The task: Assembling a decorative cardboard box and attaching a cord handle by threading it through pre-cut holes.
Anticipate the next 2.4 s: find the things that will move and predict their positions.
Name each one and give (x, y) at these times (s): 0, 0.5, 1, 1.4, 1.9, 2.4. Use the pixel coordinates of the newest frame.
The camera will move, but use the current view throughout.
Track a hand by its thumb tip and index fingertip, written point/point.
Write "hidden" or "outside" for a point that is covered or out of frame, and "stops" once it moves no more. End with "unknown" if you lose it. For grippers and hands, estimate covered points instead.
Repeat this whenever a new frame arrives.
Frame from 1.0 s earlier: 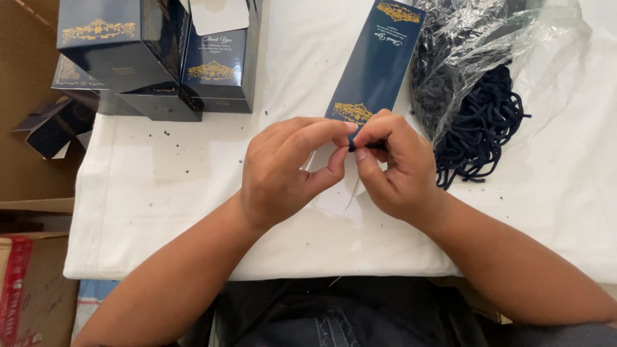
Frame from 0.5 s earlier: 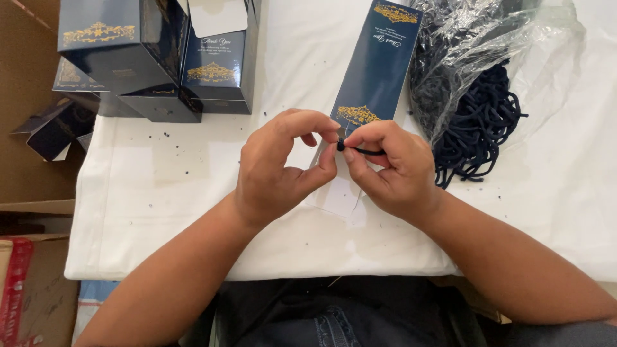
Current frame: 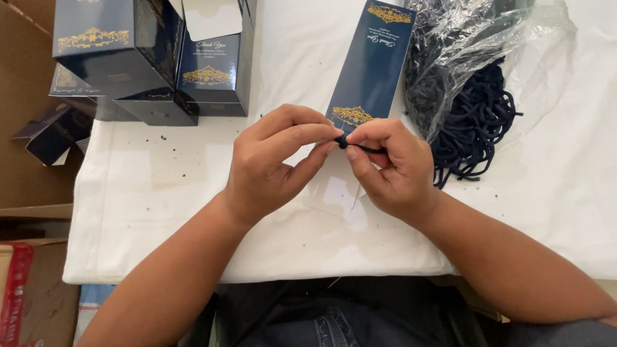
left hand: (330, 139)/(335, 134) (323, 139)/(320, 144) (324, 144)/(326, 133) (339, 150)/(338, 138) (326, 140)/(326, 141) (322, 141)/(323, 142)
right hand: (353, 146)/(355, 140) (344, 152)/(344, 149) stops

